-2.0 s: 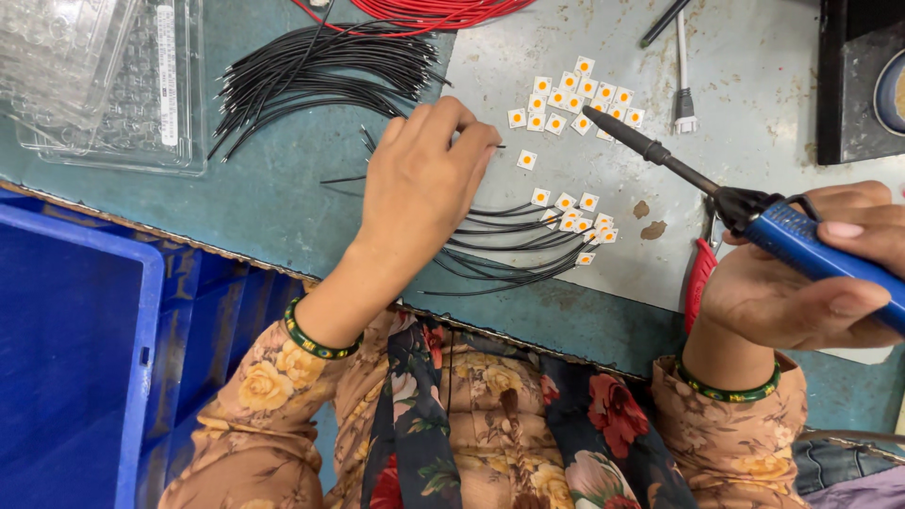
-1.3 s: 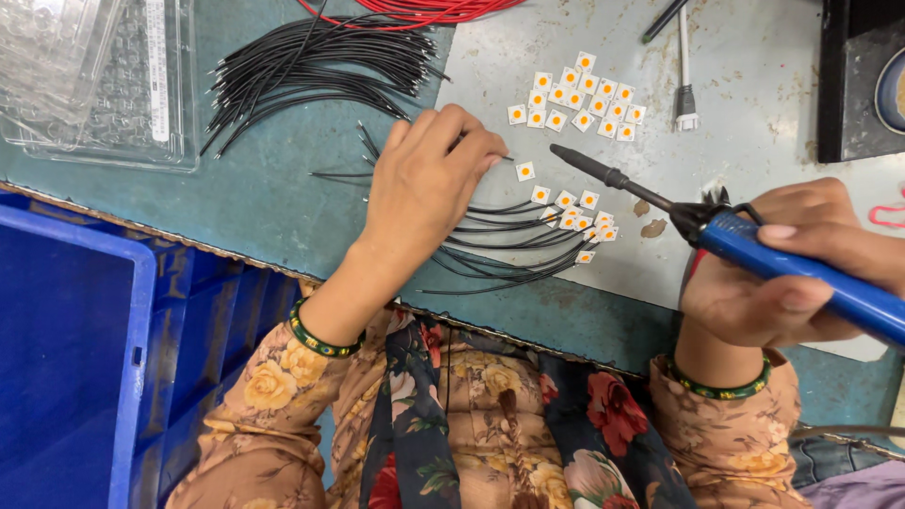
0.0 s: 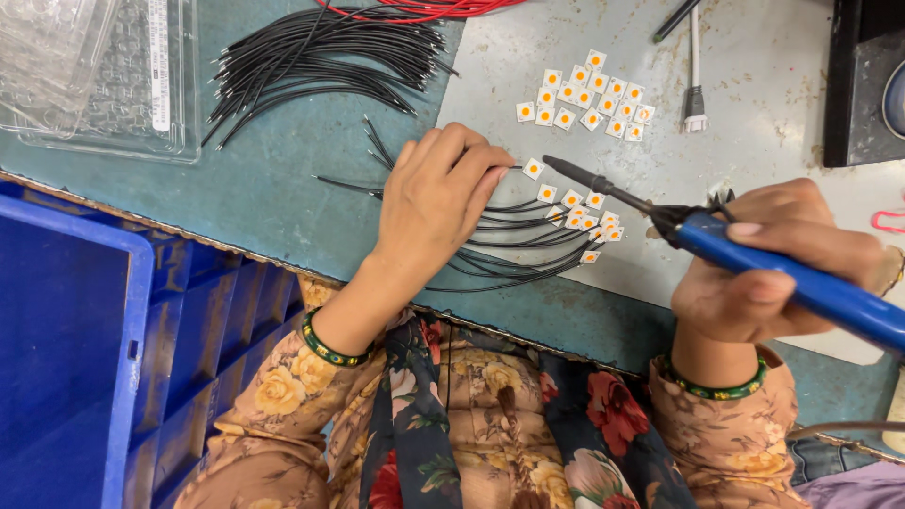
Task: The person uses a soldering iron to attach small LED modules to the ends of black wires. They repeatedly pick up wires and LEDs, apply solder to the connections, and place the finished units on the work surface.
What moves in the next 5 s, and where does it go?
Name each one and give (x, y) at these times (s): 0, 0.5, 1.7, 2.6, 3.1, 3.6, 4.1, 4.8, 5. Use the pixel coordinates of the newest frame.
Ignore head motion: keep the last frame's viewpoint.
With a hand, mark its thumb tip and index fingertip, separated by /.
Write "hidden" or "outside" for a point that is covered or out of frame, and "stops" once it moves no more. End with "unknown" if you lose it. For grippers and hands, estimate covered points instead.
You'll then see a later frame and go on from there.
blue soldering iron: (701, 235) (651, 238) (644, 236) (643, 240) (617, 252) (666, 244) (748, 220) (849, 197) (853, 205)
black wire: (420, 184) (420, 186) (418, 186) (417, 188) (417, 189) (417, 190) (435, 206) (474, 222) (474, 222)
white LED module with yellow dot: (533, 168) (533, 168) (533, 168) (533, 168) (533, 168) (529, 168) (544, 178) (566, 195) (566, 195)
left hand: (504, 173)/(505, 163) (506, 174)/(504, 164) (506, 176)/(505, 166) (503, 177)/(504, 166) (502, 177)/(503, 166) (502, 177)/(502, 166) (514, 197)/(518, 187) (371, 107)/(371, 79) (395, 90)/(395, 69)
right hand: (769, 280)/(781, 238) (681, 279)/(709, 233) (672, 270)/(694, 228) (673, 275)/(702, 234) (629, 286)/(657, 251) (715, 290)/(736, 249) (825, 282)/(818, 232) outside/(894, 202) outside/(904, 211)

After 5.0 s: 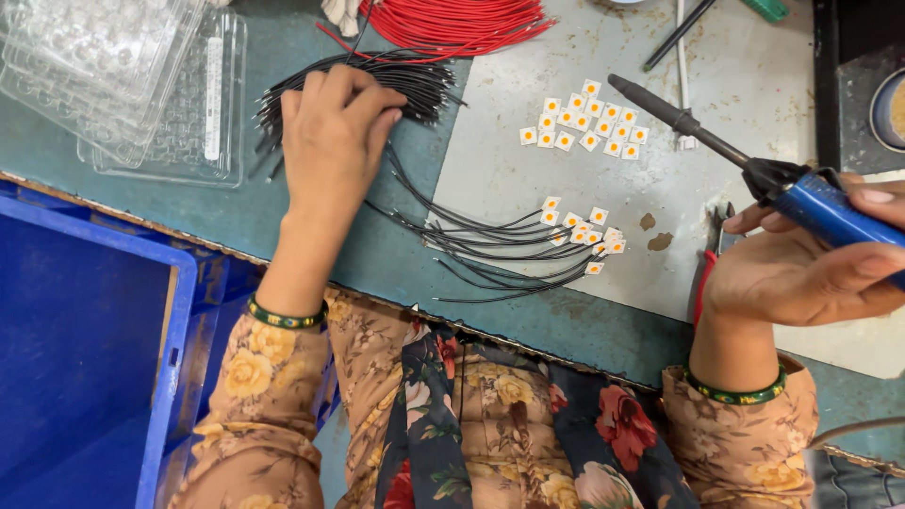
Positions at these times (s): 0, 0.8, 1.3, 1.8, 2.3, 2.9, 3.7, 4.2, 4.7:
blue soldering iron: (809, 199) (875, 204) (884, 199) (868, 213) (852, 216) (845, 214) (851, 212) (625, 230) (606, 227)
black wire: (353, 102) (441, 125) (466, 102) (444, 140) (421, 190) (421, 198) (406, 184) (405, 203) (405, 206)
white LED module with yellow dot: (527, 136) (527, 136) (527, 136) (527, 136) (527, 136) (533, 203) (521, 173) (508, 174) (508, 174)
white LED module with yellow dot: (552, 106) (552, 106) (554, 103) (532, 160) (525, 162) stops
left hand: (396, 115)/(395, 97) (518, 118)/(520, 102) (529, 104)/(548, 91) (511, 161)/(518, 149) (493, 216)/(502, 203) (496, 218)/(503, 203) (484, 194)/(490, 179) (475, 199)/(476, 180) (472, 204)/(474, 182)
right hand: (887, 267)/(860, 204) outside/(904, 191) outside/(902, 192) outside/(878, 193) outside/(837, 199) outside/(822, 202) outside/(820, 216) (662, 268)/(692, 226) (635, 262)/(667, 222)

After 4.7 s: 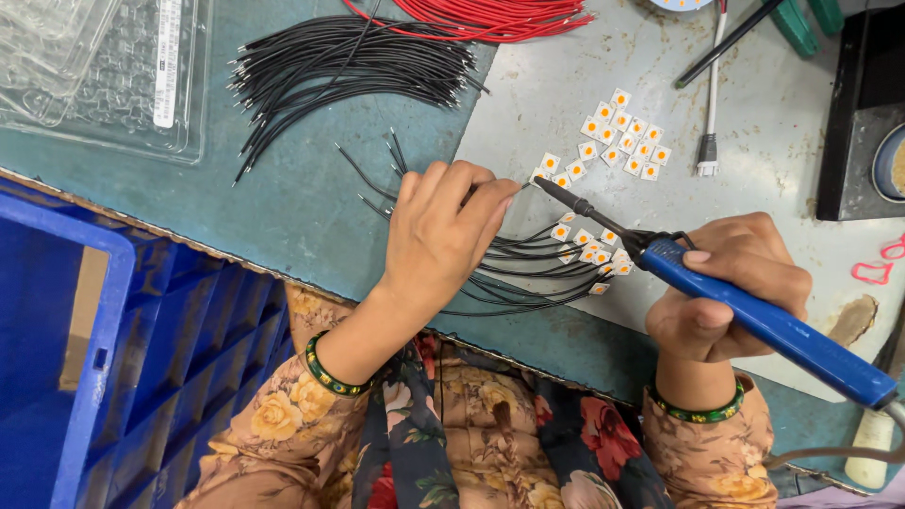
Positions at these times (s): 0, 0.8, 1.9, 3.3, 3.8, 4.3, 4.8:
blue soldering iron: (665, 259) (649, 258) (642, 255) (807, 263) (815, 262) (819, 265) (817, 269)
black wire: (427, 202) (426, 202) (423, 206) (471, 229) (492, 240) stops
black wire: hidden hidden hidden hidden hidden (371, 59) (448, 140)
white LED module with yellow dot: (539, 177) (539, 177) (539, 177) (580, 227) stops
left hand: (502, 207)/(513, 186) (503, 204)/(511, 185) (505, 202)/(509, 187) (542, 245)/(556, 231) (442, 117)/(449, 90) (433, 67)/(433, 53) (529, 163)/(539, 146)
right hand: (706, 306)/(727, 261) (681, 302)/(706, 257) (673, 295)/(699, 251) (889, 321)/(868, 273) (899, 325)/(870, 270) (899, 332)/(874, 273) (896, 333)/(876, 284)

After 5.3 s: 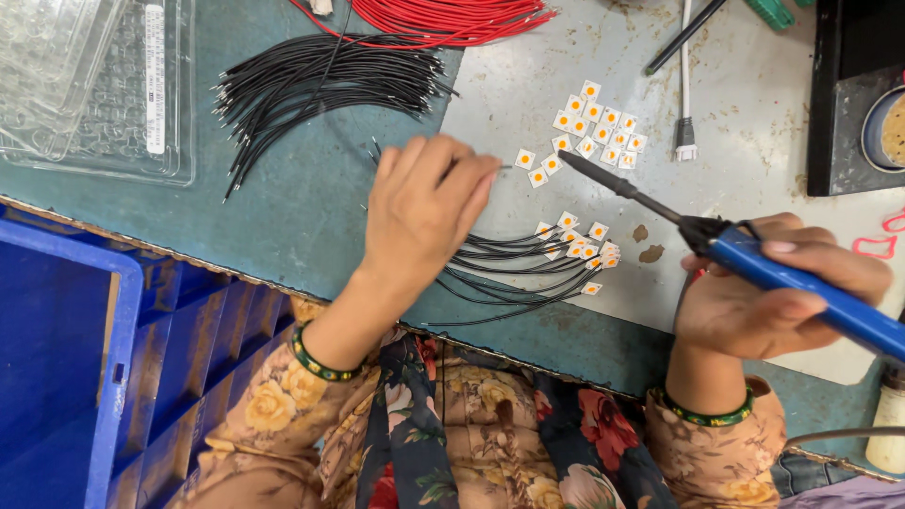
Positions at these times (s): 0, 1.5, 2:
blue soldering iron: (735, 250) (635, 235) (634, 235)
black wire: (407, 170) (422, 200) (424, 201)
left hand: (490, 178)/(492, 162) (493, 185)/(484, 180) (490, 191)/(481, 187)
right hand: (800, 302)/(800, 252) (670, 284)/(683, 235) (669, 281)/(682, 234)

